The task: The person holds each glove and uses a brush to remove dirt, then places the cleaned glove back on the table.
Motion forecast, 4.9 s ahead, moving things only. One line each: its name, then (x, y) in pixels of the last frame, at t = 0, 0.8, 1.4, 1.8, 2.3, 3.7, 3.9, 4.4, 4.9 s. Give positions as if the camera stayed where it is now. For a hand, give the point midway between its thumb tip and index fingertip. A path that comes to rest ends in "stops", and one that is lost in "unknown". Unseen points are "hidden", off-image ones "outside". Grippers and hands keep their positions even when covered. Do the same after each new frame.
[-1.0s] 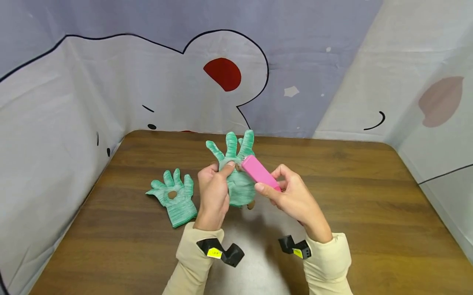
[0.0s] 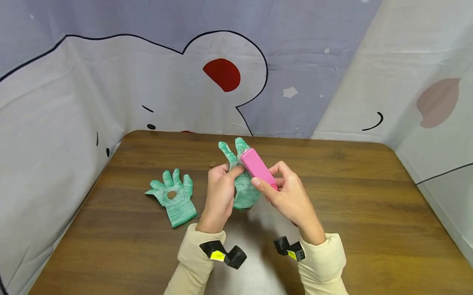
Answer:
pink cleaning brush: (264, 175) (277, 182) (258, 176) (266, 174) (273, 175) stops
green knit glove: (242, 178) (234, 174) (243, 186) (232, 174) (228, 174) (227, 179) (228, 182) (225, 192) (225, 198)
left hand: (246, 165) (233, 159) (247, 170) (232, 160) (231, 161) (214, 158) (216, 162) (214, 173) (214, 180)
right hand: (259, 179) (273, 187) (254, 179) (260, 178) (267, 177) (267, 173) (267, 173) (268, 176) (267, 177)

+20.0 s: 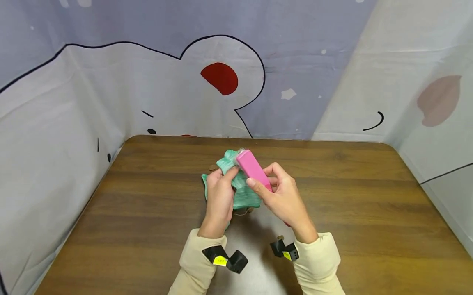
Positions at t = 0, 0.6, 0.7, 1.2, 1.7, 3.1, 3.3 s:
pink cleaning brush: (259, 176) (264, 179) (266, 179) (261, 175) (263, 180) (269, 177) hidden
right hand: (253, 180) (259, 183) (262, 184) (258, 178) (258, 184) (263, 180) unknown

